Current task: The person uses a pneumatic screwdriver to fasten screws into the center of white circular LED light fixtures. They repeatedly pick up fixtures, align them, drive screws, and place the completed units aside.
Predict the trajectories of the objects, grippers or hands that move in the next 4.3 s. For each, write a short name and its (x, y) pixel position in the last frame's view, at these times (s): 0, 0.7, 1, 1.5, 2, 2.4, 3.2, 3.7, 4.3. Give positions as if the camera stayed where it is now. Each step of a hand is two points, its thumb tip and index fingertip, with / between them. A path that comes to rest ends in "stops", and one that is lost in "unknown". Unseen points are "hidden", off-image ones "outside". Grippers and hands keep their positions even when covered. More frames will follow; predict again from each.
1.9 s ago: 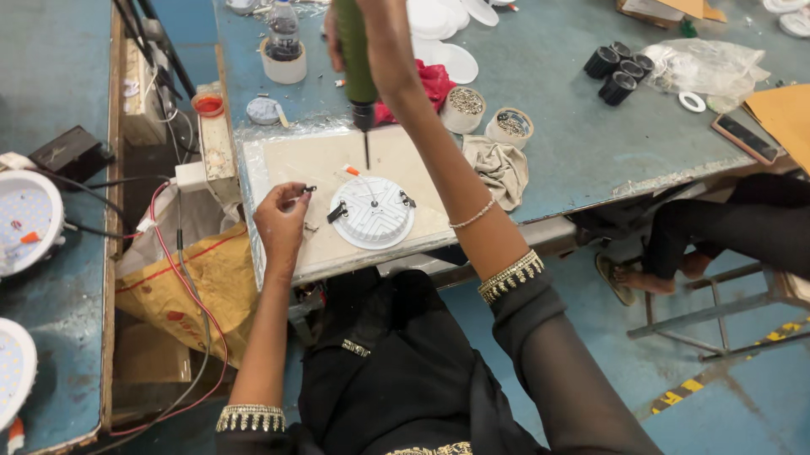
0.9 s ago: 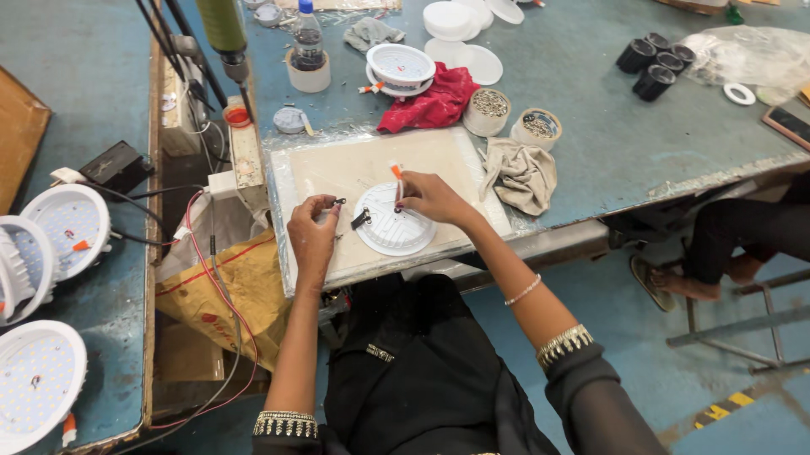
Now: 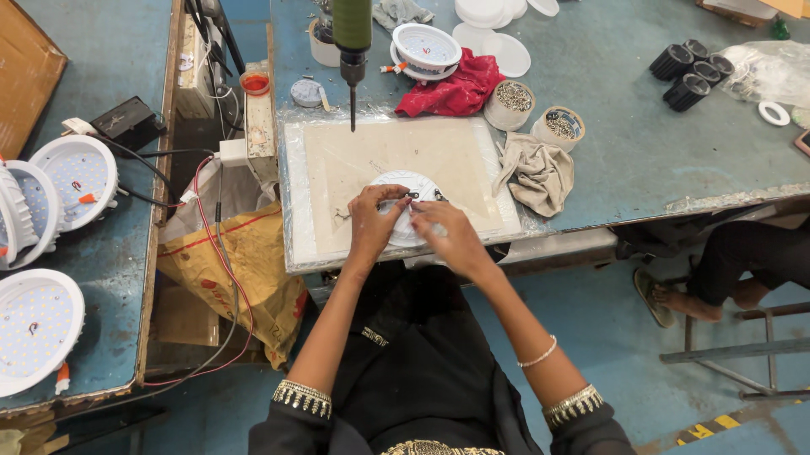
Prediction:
left hand: (406, 200)/(403, 192) (405, 201)/(403, 191) (407, 200)/(403, 190) (402, 199)/(400, 194) (405, 202)/(399, 185) (420, 220)/(420, 211) (413, 232)/(415, 221) (411, 247)/(414, 225) (408, 243)/(412, 223)
right hand: (419, 223)/(418, 220) (420, 202)/(414, 189) (423, 198)/(418, 189) (423, 197)/(419, 192) (419, 195)/(416, 186) (419, 190)/(422, 185) (428, 195)/(432, 190) (425, 185)/(427, 180) (417, 202)/(414, 194)

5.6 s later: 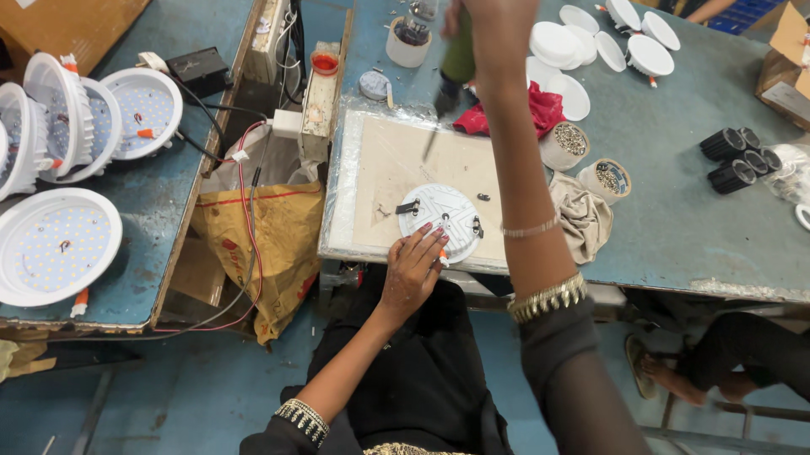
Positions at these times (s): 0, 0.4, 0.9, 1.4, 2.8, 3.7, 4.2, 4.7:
green pneumatic screwdriver: (463, 53) (550, 101) (546, 108) (539, 110) (557, 117) (470, 60) stops
small black wire clip: (483, 197) (483, 197) (483, 197) (483, 197) (483, 197) (483, 197) (483, 197) (487, 220)
right hand: outside (500, 122)/(509, 117) (497, 128)/(509, 116) (491, 130)/(498, 122) (502, 137)/(512, 130) (500, 176)/(505, 163) (496, 205)/(491, 194) (493, 221)/(496, 210)

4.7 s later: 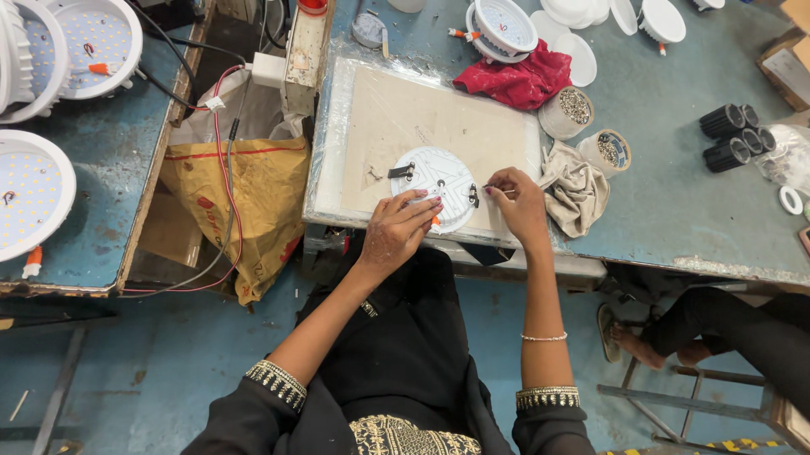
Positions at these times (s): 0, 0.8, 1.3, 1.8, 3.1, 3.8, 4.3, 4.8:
green pneumatic screwdriver: outside outside hidden hidden (510, 20) (564, 65) (571, 74) (571, 80)
small black wire clip: (487, 188) (435, 188) (431, 190) (434, 186) stops
left hand: (430, 223)/(440, 205) (430, 223)/(439, 206) (428, 220)/(436, 201) (431, 192)/(432, 187) stops
right hand: (487, 190)/(491, 179) (449, 194)/(446, 187) (450, 192)/(445, 185) (449, 194)/(443, 189) outside (598, 76)/(544, 69) (605, 88)/(553, 75) (604, 91)/(551, 79)

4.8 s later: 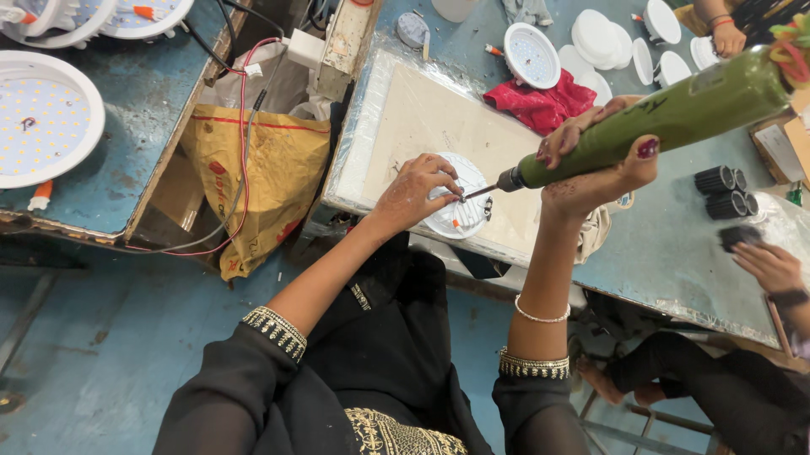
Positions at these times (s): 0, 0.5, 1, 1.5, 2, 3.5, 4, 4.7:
green pneumatic screwdriver: (639, 129) (635, 126) (631, 141) (628, 134) (625, 129) (643, 145) (632, 135) (641, 125)
left hand: (455, 203)/(454, 197) (451, 205)/(456, 197) (453, 168)/(468, 162) (449, 174)/(469, 165) stops
right hand: (659, 144)/(603, 122) (662, 141)/(599, 120) (662, 166)/(589, 140) (654, 157)/(589, 129) (647, 151)/(591, 122) (671, 166)/(601, 143) (659, 163)/(587, 138) (679, 152)/(607, 126)

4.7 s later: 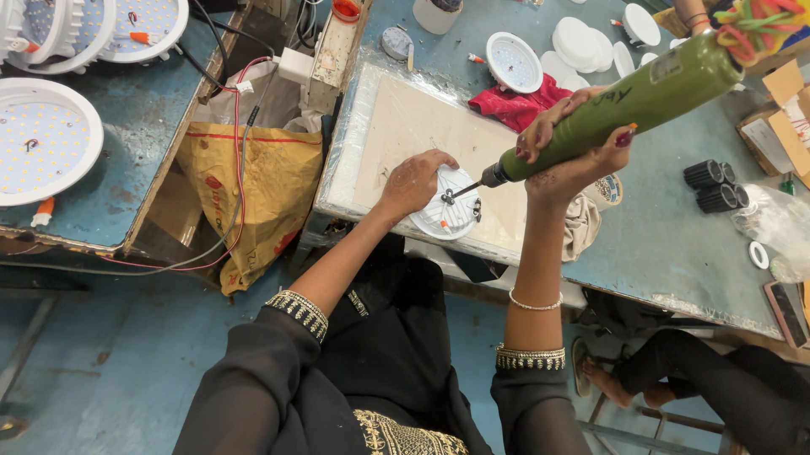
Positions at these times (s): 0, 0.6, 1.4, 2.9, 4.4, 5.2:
green pneumatic screwdriver: (607, 111) (612, 119) (616, 121) (623, 138) (619, 159) (520, 28)
white round LED fixture: (443, 200) (443, 198) (445, 196) (438, 179) (436, 161) (472, 214)
left hand: (431, 169)/(452, 166) (431, 171)/(449, 164) (431, 172)/(445, 162) (429, 171)/(441, 162) (432, 173)/(443, 157) (456, 207)/(459, 199)
right hand: (639, 131)/(574, 113) (630, 132)/(575, 112) (634, 138)/(579, 115) (646, 145)/(575, 116) (633, 163)/(571, 125) (514, 108)/(517, 88)

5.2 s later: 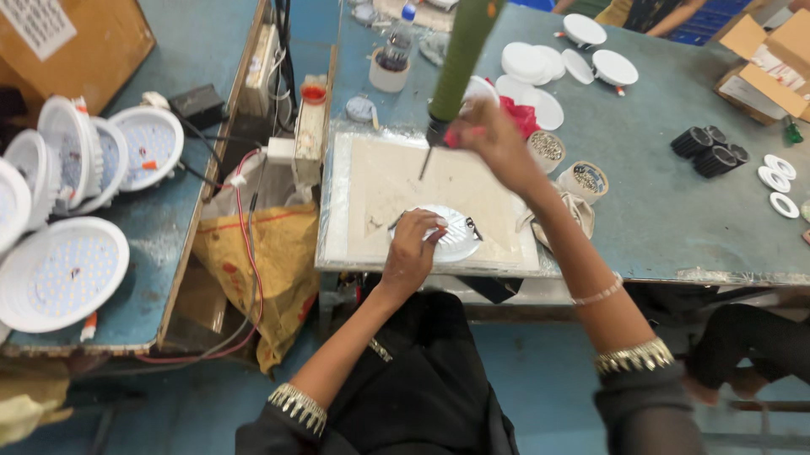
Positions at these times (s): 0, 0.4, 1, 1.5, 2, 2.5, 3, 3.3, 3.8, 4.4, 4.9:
green pneumatic screwdriver: (461, 63) outside outside outside outside outside outside outside outside (357, 34) (344, 74)
white round LED fixture: (438, 233) (471, 214) (485, 77) (457, 98) stops
white round LED fixture: (61, 273) (61, 273) (61, 273) (61, 273) (61, 273) (14, 270) (8, 246) (312, 243) (423, 225) (413, 227) (417, 229)
left hand: (440, 232)/(439, 224) (426, 183)/(433, 182) (420, 225)/(421, 211) (414, 224)/(419, 209) (358, 240)/(356, 222) (87, 303)/(28, 300) (35, 304)/(11, 308) (248, 265)/(277, 256) (396, 207)/(385, 208) (417, 230)/(384, 176) (414, 226)/(411, 199)
right hand: (459, 131)/(461, 113) (472, 205)/(468, 187) (492, 86)/(491, 88) (490, 112)/(489, 98) (466, 209)/(462, 210) (448, 227)/(444, 225) (450, 224)/(446, 221) (398, 251)/(389, 217) (456, 219)/(449, 228) (434, 247)/(431, 266) (444, 74)/(438, 89)

